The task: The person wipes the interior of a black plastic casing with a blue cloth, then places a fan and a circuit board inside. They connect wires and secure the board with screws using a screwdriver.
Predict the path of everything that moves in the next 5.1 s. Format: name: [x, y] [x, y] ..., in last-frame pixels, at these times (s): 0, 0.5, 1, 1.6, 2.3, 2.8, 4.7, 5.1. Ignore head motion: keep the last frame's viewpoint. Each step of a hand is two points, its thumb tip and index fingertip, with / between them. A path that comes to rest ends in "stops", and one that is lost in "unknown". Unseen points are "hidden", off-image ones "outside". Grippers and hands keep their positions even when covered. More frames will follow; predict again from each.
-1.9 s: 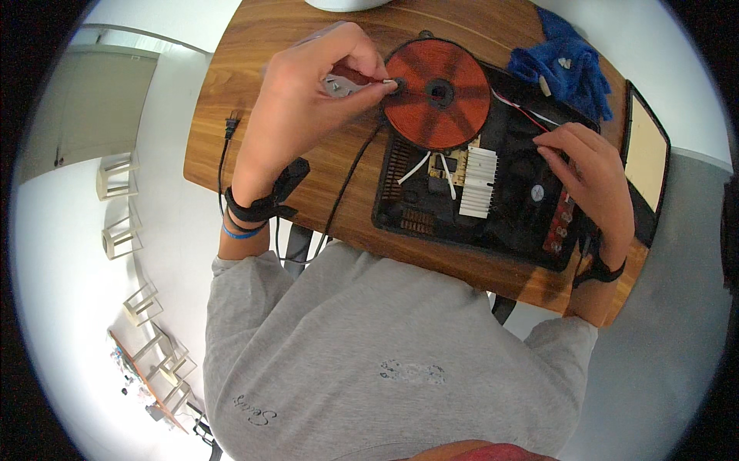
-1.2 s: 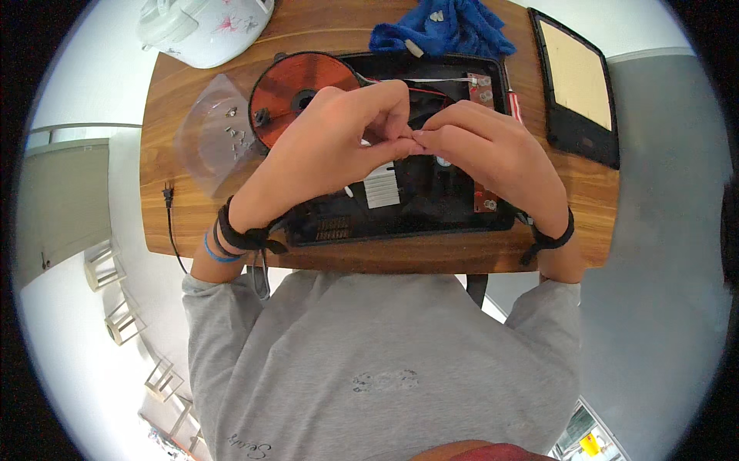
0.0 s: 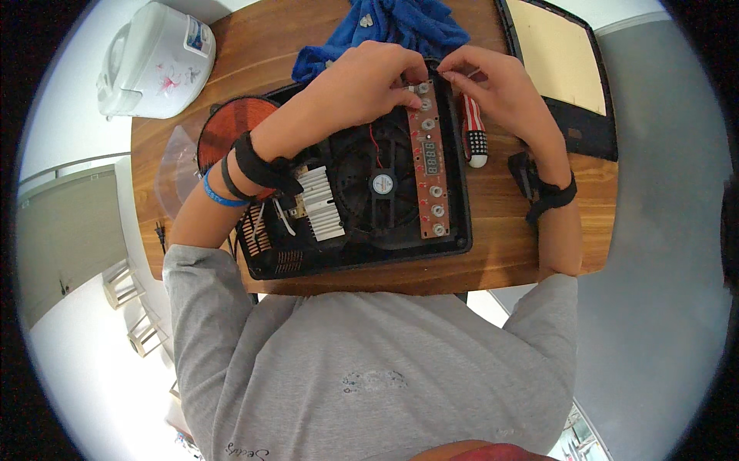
red display circuit board: [430, 158] [430, 158] [428, 156] [428, 158] [426, 134] [427, 132] [431, 156] [429, 156]
small silver screw: [441, 74] [431, 78] [432, 77] [427, 80] [427, 79] [428, 78] [433, 75] [433, 72]
left hand: [414, 100]/[420, 75] [417, 99]/[420, 77] [414, 95]/[421, 73] [411, 192]/[436, 172] [414, 193]/[437, 192] [418, 197]/[442, 198] [412, 100]/[410, 77] [410, 100]/[410, 76]

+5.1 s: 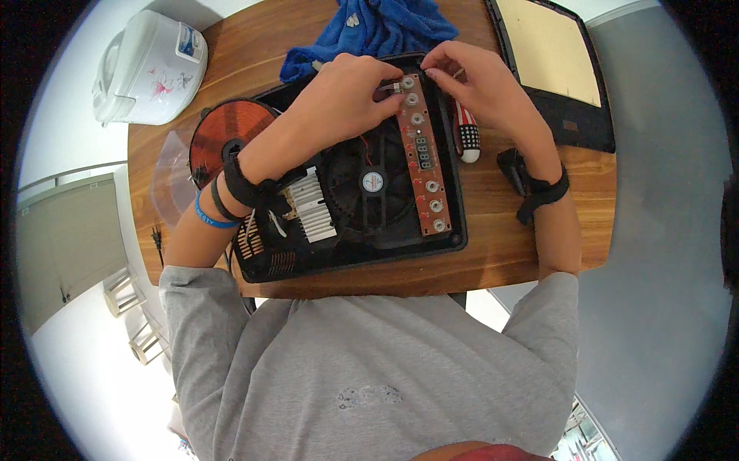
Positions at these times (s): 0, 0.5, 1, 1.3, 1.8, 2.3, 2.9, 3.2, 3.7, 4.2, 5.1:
flag-patterned screwdriver: [466, 122] [466, 122] [466, 122] [466, 122] [466, 122] [466, 114] [501, 61] [494, 55] [472, 50] stops
left hand: [401, 98]/[400, 74] [407, 96]/[406, 73] [404, 97]/[403, 78] [406, 98]/[404, 78] [404, 98]/[407, 68] [399, 99]/[419, 67] [396, 113]/[412, 77] [403, 113]/[411, 83] [402, 112]/[416, 76] stops
right hand: [430, 72]/[427, 62] [429, 73]/[424, 66] [426, 75]/[421, 69] [427, 77]/[422, 68] [441, 70]/[439, 58] [462, 124]/[454, 90] [510, 69]/[508, 45] [522, 64]/[505, 37] [505, 58]/[487, 36] stops

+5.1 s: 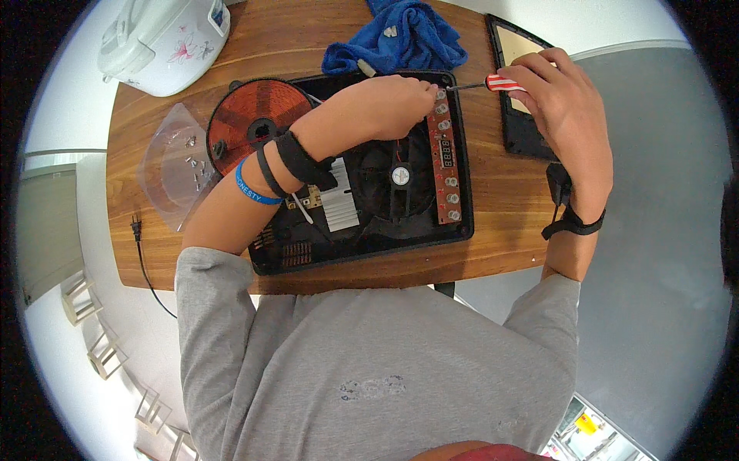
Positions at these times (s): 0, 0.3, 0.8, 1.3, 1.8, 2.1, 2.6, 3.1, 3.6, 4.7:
flag-patterned screwdriver: [503, 83] [502, 83] [508, 90] [513, 93] [512, 98] [510, 98] [506, 97] [503, 92] [503, 96] [516, 93]
left hand: [414, 118]/[431, 87] [415, 118]/[432, 89] [435, 92]/[443, 71] [428, 91]/[433, 80] [427, 95]/[430, 81] [427, 96]/[428, 82] [427, 97]/[427, 85] [423, 93]/[426, 82] [424, 94]/[426, 82] [424, 129]/[442, 102]
right hand: [517, 89]/[507, 70] [514, 89]/[507, 70] [525, 103]/[517, 77] [531, 107]/[522, 81] [528, 110]/[521, 85] [525, 111]/[518, 85] [525, 109]/[515, 83] [522, 105]/[512, 80] [520, 108]/[510, 82] [527, 101]/[521, 82]

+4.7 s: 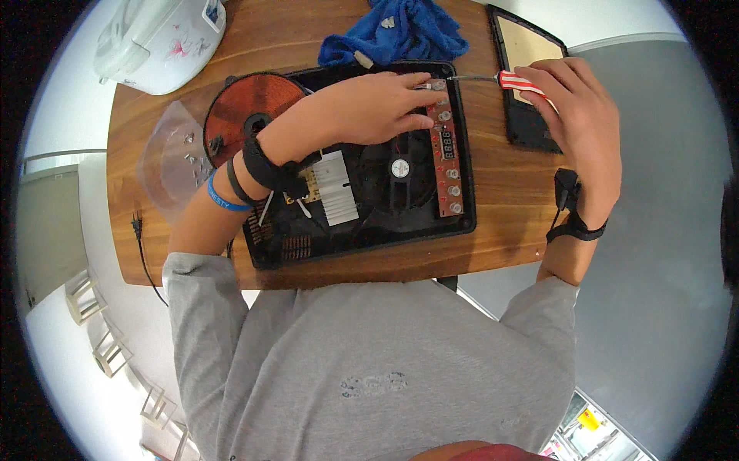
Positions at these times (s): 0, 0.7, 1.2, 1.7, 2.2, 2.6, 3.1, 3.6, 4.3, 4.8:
flag-patterned screwdriver: [517, 82] [510, 81] [500, 73] [487, 57] [486, 53] [486, 47] [493, 55] [490, 59] stops
left hand: [424, 120]/[442, 93] [418, 133]/[447, 109] [416, 138]/[443, 109] [416, 138]/[442, 108] [404, 135]/[440, 107] [402, 151]/[436, 108] [315, 203]/[323, 148] [287, 207]/[280, 141] [252, 201]/[223, 142] [248, 196]/[225, 126]
right hand: [529, 91]/[523, 71] [521, 90]/[513, 69] [510, 78]/[505, 58] [495, 53]/[491, 21] [490, 35]/[500, 14] [498, 27]/[496, 11] [510, 34]/[511, 15] [506, 51]/[506, 23] [505, 53]/[504, 31] [505, 36]/[503, 27]

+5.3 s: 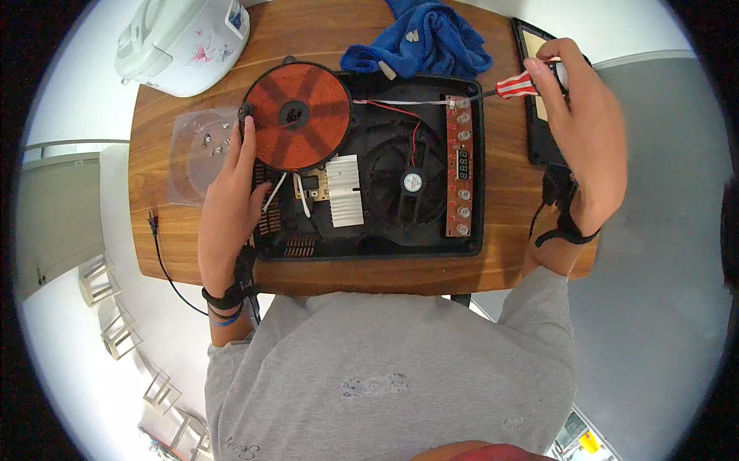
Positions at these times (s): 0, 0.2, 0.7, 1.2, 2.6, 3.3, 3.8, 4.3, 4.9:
flag-patterned screwdriver: [517, 85] [513, 86] [519, 83] [523, 93] [526, 89] [496, 149] [490, 171] stops
small silver screw: hidden hidden hidden hidden hidden hidden hidden [206, 133] [230, 179]
left hand: [263, 187]/[248, 116] [264, 187]/[249, 114] [264, 186]/[250, 113] [272, 176]/[247, 114] [243, 174]/[239, 141] [214, 156]/[226, 127] [228, 136]/[228, 133] [211, 144]/[204, 142] [229, 189]/[225, 185]
right hand: [534, 69]/[543, 55] [528, 75]/[528, 49] [535, 69]/[536, 60] [541, 84]/[548, 62] [567, 102]/[574, 85] [512, 159]/[504, 129] [508, 163]/[497, 122] [493, 155]/[495, 137] [471, 154]/[480, 167]

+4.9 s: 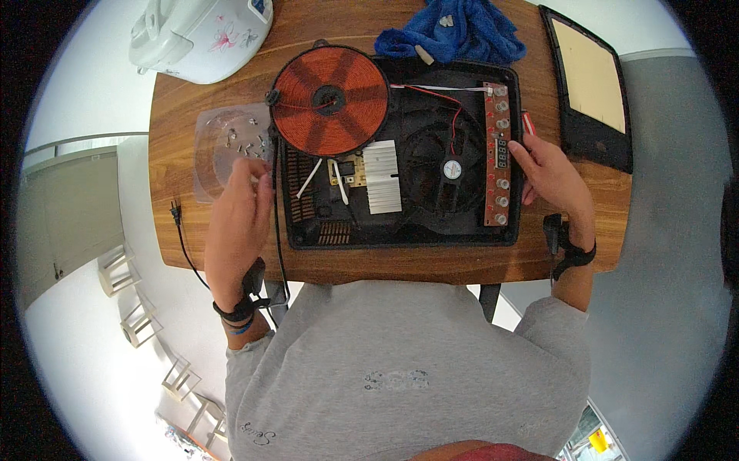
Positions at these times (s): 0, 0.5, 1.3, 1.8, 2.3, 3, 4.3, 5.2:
black plastic cooker casing: [402, 156] [402, 143] [403, 132] stops
small silver screw: [266, 168] [288, 149] [358, 153] [494, 190] [494, 188] [490, 189] stops
left hand: [265, 178]/[260, 174] [294, 160]/[287, 155] [351, 163]/[347, 152] [475, 196]/[484, 188] [483, 193]/[491, 185] [479, 193]/[487, 186] [479, 192]/[488, 184] [471, 198]/[481, 188]
right hand: [509, 145]/[516, 158] [505, 128]/[510, 146] [517, 125]/[519, 106] [505, 116]/[502, 112] [508, 118]/[506, 114] [512, 126]/[515, 133] [517, 125]/[519, 128] [517, 124]/[517, 127]

